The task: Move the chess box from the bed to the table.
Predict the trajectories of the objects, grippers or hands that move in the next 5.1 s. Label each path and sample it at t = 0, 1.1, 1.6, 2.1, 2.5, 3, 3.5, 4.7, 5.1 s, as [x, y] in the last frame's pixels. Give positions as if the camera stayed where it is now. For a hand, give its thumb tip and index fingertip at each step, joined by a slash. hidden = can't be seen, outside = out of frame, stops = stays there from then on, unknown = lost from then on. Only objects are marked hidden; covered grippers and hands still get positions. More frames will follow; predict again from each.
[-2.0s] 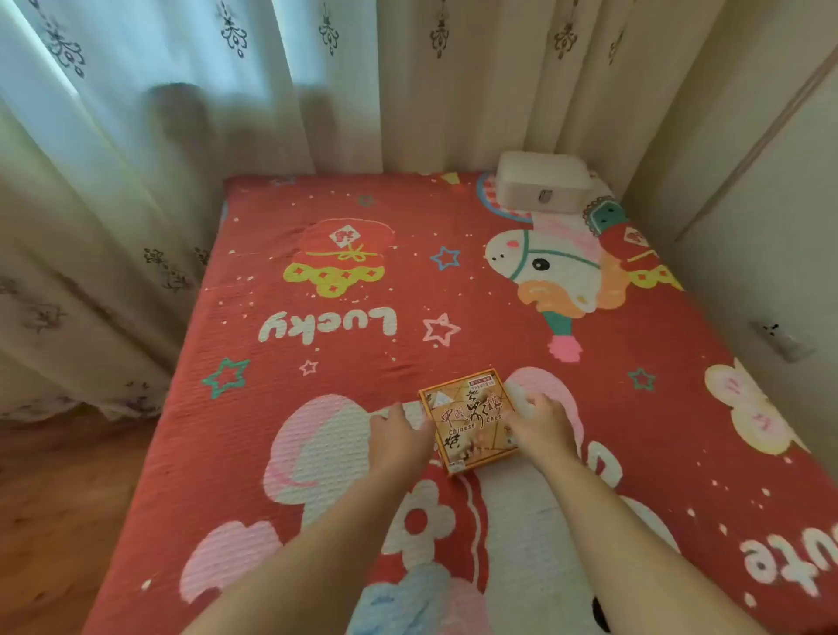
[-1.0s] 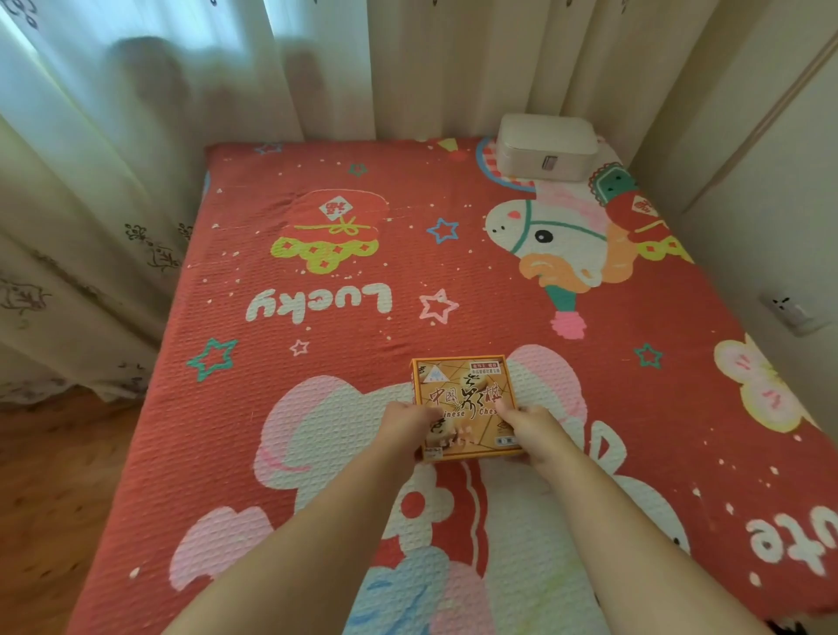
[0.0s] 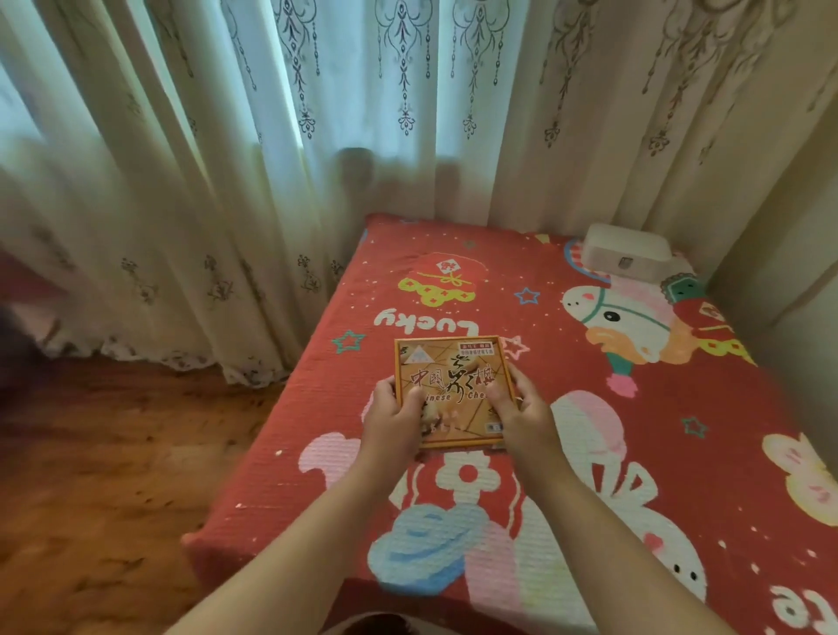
orange chess box lid: [454, 390] outside hidden outside outside outside outside outside outside
left hand: [415, 385]/[416, 386] outside unknown
right hand: [486, 377]/[492, 357] outside unknown

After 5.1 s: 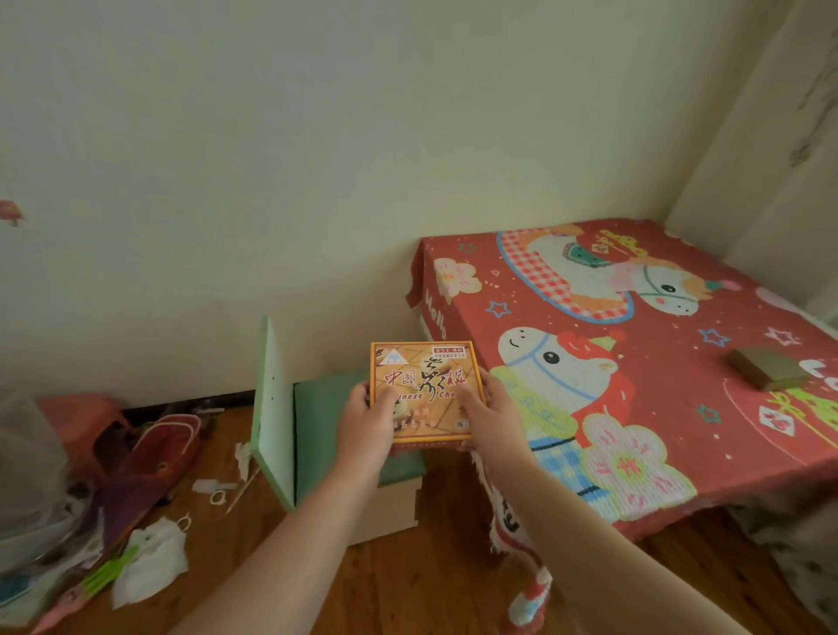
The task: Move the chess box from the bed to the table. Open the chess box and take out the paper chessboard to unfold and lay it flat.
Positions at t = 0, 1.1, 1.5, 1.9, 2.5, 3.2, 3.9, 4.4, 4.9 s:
orange chess box lid: [426, 391] [527, 278] [580, 273] [630, 274] [602, 273] [594, 310] [562, 318] [554, 319] [573, 318]
left hand: [392, 385]/[398, 390] [509, 262]/[508, 269] [561, 257]/[561, 268] [617, 257]/[618, 265] [598, 260]/[601, 266] [588, 298]/[596, 290] [543, 330]/[570, 303] [540, 329]/[563, 305] [559, 328]/[581, 308]
right hand: [456, 381]/[461, 365] [548, 279]/[556, 278] [601, 278]/[604, 275] [648, 283]/[658, 282] [615, 281]/[627, 287] [606, 316]/[610, 315] [573, 321]/[590, 324] [539, 328]/[573, 320] [561, 329]/[594, 323]

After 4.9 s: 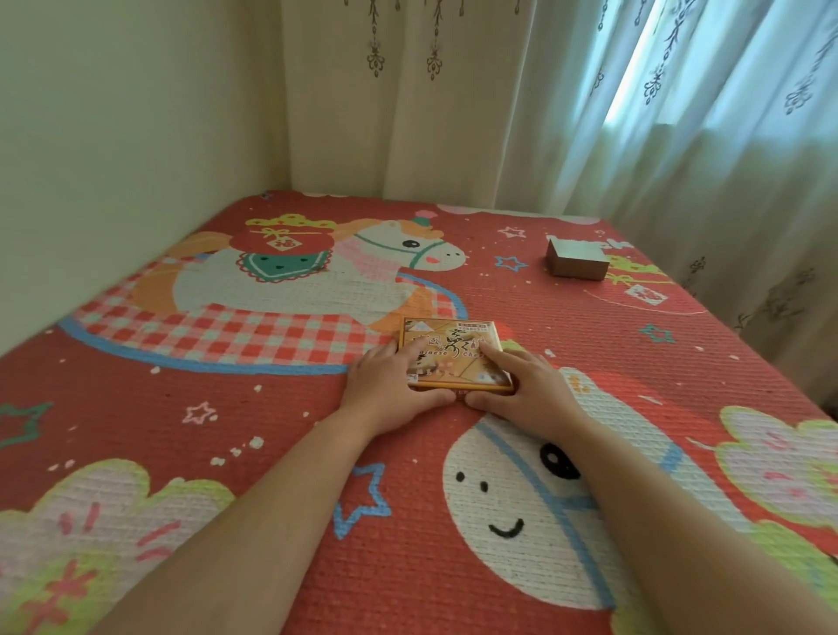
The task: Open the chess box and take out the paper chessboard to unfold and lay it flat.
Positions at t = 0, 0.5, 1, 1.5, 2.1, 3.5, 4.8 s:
orange chess box lid: [453, 354] [455, 330] [448, 278] [450, 270] stops
white chess box tray: hidden [453, 375] [453, 375] [453, 375] [453, 375] [386, 349] [318, 323]
red-lined paper chessboard: hidden hidden [455, 352] [455, 352] [455, 352] [482, 333] [483, 341]
round wooden chess pieces: hidden hidden [451, 374] [451, 374] [451, 374] [386, 342] [319, 319]
left hand: [456, 390]/[427, 330] [453, 362]/[426, 306] [438, 293]/[421, 274] [434, 289]/[425, 270] [416, 289]/[413, 301] [347, 328]/[335, 338] [468, 329]/[471, 301]
right hand: [462, 389]/[477, 335] [466, 365]/[482, 313] [462, 299]/[473, 273] [464, 296]/[470, 275] [477, 295]/[479, 280] [496, 328]/[497, 302] [485, 326]/[474, 317]

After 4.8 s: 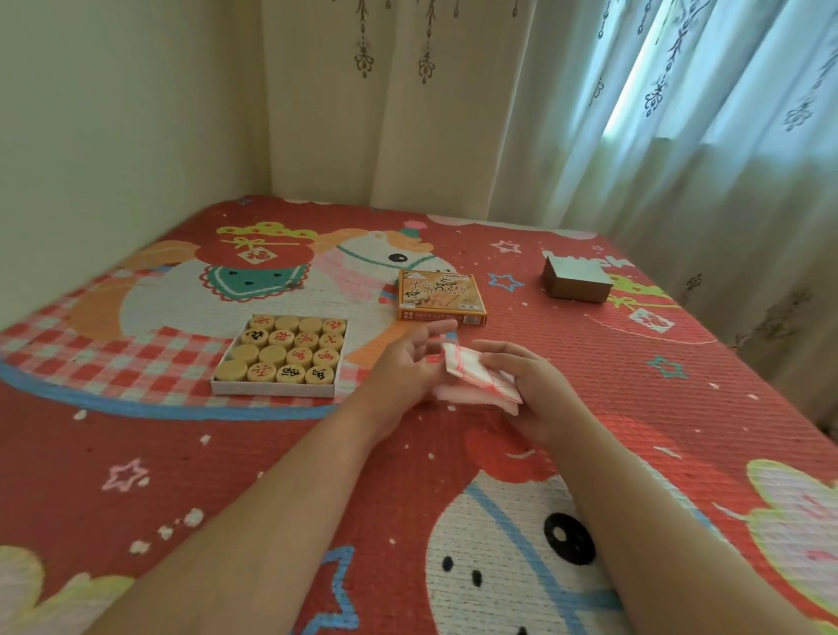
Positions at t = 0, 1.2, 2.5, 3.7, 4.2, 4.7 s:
red-lined paper chessboard: [478, 378] [443, 355] [490, 349] [470, 382] [472, 385] [478, 396]
left hand: [460, 363]/[464, 330] [430, 346]/[429, 349] [414, 323]/[394, 316] [423, 326]/[430, 310] [413, 328]/[419, 325] [433, 342]/[427, 320]
right hand: [479, 359]/[467, 348] [461, 358]/[474, 316] [529, 332]/[518, 330] [508, 368]/[491, 349] stops

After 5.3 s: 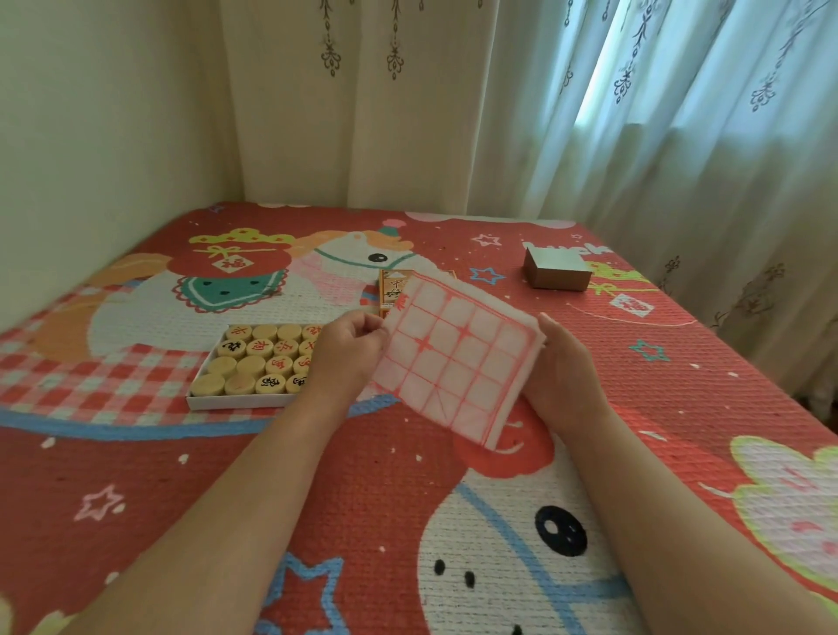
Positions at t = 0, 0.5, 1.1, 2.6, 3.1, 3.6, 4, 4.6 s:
red-lined paper chessboard: [454, 357] [393, 310] [429, 329] [398, 413] [415, 383] [434, 361] [437, 362] [442, 379]
left hand: [385, 329]/[394, 335] [360, 283]/[377, 280] [357, 270]/[380, 255] unknown
right hand: [528, 314]/[496, 316] [488, 319]/[474, 316] [498, 316]/[481, 264] [441, 363]/[437, 328] [446, 344]/[455, 315] [500, 339]/[499, 307] [540, 343]/[537, 316] [558, 347]/[555, 320]

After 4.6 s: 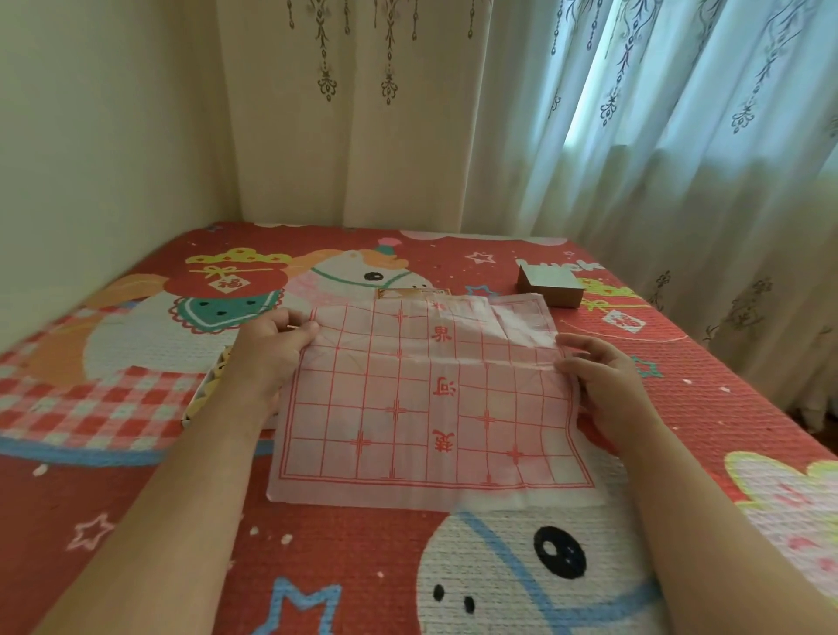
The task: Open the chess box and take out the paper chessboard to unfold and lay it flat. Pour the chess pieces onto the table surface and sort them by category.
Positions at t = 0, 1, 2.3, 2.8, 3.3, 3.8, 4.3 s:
white chess box tray: [208, 390] [208, 390] [208, 390] [208, 390] [221, 400] [217, 355] [243, 292]
red-lined paper chessboard: [439, 398] [485, 429] [443, 450] [443, 452] [460, 437] stops
round wooden chess pieces: [211, 386] [211, 386] [211, 386] [211, 386] [238, 391] [240, 353] [267, 298]
left hand: [315, 322]/[322, 321] [521, 493]/[475, 413] [410, 425]/[390, 385] [406, 440]/[374, 394] [300, 424]/[228, 349] [289, 397]/[211, 308] [302, 354]/[195, 289]
right hand: [552, 365]/[549, 338] [646, 408]/[641, 385] [410, 425]/[426, 379] [414, 420]/[428, 378] [335, 373]/[333, 371] [321, 327]/[311, 336] [327, 277]/[313, 282]

